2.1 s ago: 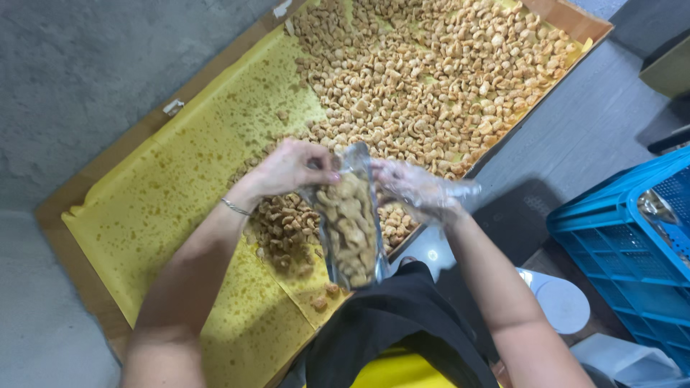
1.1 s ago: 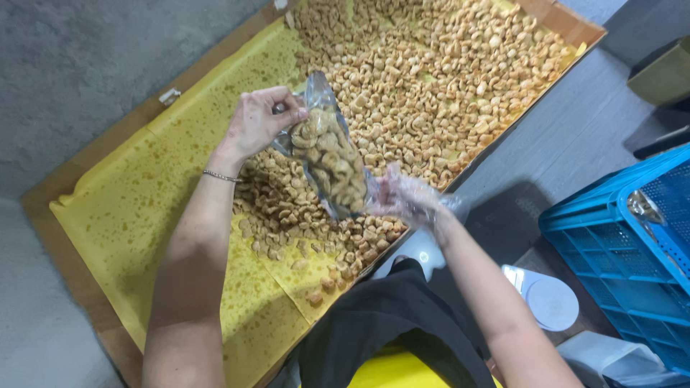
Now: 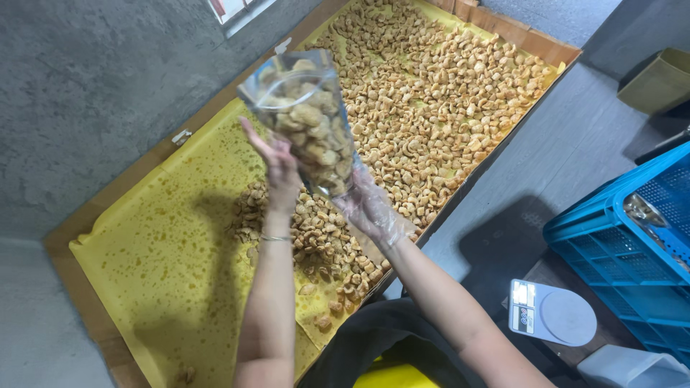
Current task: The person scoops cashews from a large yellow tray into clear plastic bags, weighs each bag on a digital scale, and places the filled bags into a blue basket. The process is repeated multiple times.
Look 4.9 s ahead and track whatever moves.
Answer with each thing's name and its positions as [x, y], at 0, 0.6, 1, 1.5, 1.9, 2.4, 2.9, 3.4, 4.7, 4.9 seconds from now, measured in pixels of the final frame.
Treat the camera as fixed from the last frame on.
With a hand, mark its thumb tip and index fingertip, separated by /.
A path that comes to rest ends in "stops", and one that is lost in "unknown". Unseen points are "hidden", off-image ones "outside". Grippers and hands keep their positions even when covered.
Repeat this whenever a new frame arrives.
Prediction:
clear plastic bag of cashews: [309, 124] [313, 135] [312, 128] [312, 130] [326, 162] [328, 194] [328, 190] [331, 231] [363, 275] [368, 270]
left hand: [281, 153]/[238, 115] [284, 129]/[233, 97] [333, 148]/[257, 111] [329, 159]/[285, 122] [335, 177]/[301, 140] [312, 172]/[311, 167] [316, 165]/[317, 166] [319, 197]/[307, 195] [359, 231]/[359, 228] [366, 222]/[368, 204]
right hand: [358, 166]/[342, 153] [359, 175]/[347, 159] [354, 181]/[343, 162] [355, 176]/[342, 168] [367, 194]/[350, 188] [370, 211]/[356, 201] [367, 211]/[352, 205] [373, 218]/[363, 222] [368, 231]/[366, 227] [386, 227]/[386, 227]

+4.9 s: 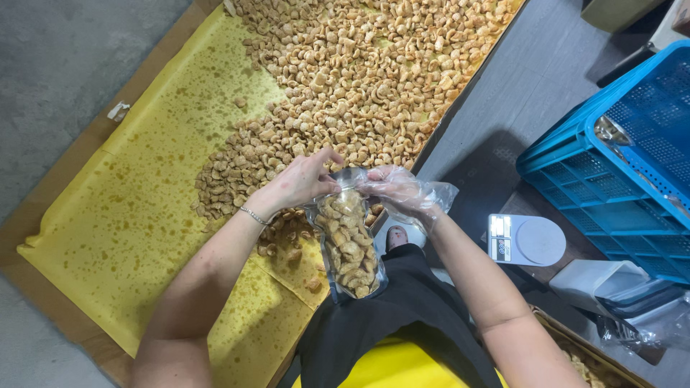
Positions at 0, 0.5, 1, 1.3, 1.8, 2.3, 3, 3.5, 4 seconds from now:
clear plastic bag of cashews: [348, 237] [371, 234] [423, 210] [464, 199] [566, 211] outside [593, 168] hidden hidden
left hand: [339, 188]/[339, 167] [375, 186]/[376, 178] [408, 160]/[399, 155] [462, 141]/[450, 139] [607, 159]/[605, 154] outside [595, 161]/[609, 158] [650, 220]/[619, 220] [604, 235]/[601, 230]
right hand: [361, 189]/[361, 189] [393, 187]/[394, 192] [460, 168]/[453, 165] [513, 169]/[505, 168] [624, 208]/[614, 205] outside [621, 178]/[618, 162] [670, 267]/[670, 266] [625, 261]/[627, 254]

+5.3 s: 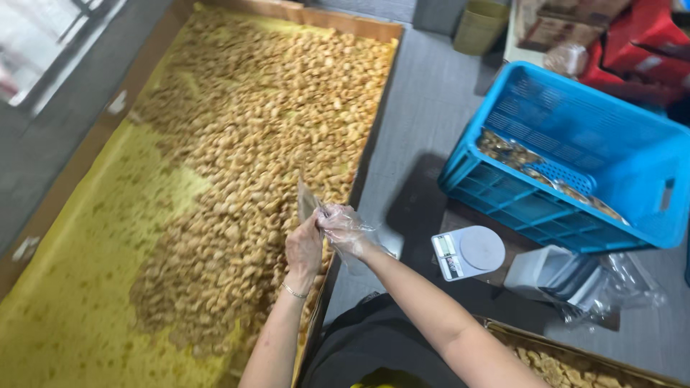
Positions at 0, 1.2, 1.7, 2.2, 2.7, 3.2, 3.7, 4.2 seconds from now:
clear plastic bag: [309, 207] [225, 321] [229, 305] [236, 292] [244, 270] [208, 285] [206, 301] [211, 292]
left hand: [317, 220]/[319, 208] [183, 351]/[184, 338] [201, 318]/[203, 319] [204, 312]/[213, 312] [219, 290]/[219, 280] [203, 298]/[197, 275] [198, 322]/[192, 293] [208, 310]/[198, 285]
right hand: [318, 217]/[320, 220] [249, 295]/[257, 287] [246, 295]/[245, 294] [249, 276]/[251, 277] [243, 259]/[253, 268] [280, 258]/[275, 219] [299, 282]/[283, 278] [301, 280]/[294, 276]

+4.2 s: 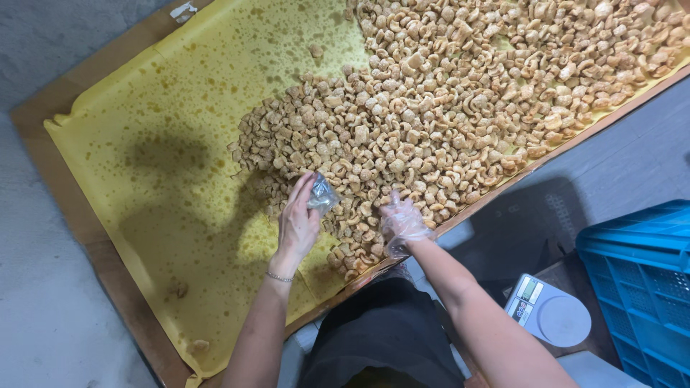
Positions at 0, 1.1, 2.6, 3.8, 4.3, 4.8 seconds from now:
clear plastic bag: [320, 195] [396, 178] [318, 207] [396, 171] [382, 181] [365, 197]
left hand: [308, 211]/[311, 179] [401, 192]/[380, 159] [320, 221]/[304, 189] [401, 195]/[382, 150] [374, 201]/[369, 167] [351, 213]/[349, 180]
right hand: [388, 228]/[383, 216] [427, 166]/[432, 145] [369, 238]/[356, 214] [441, 145]/[437, 121] [409, 159]/[415, 148] [441, 160]/[444, 156]

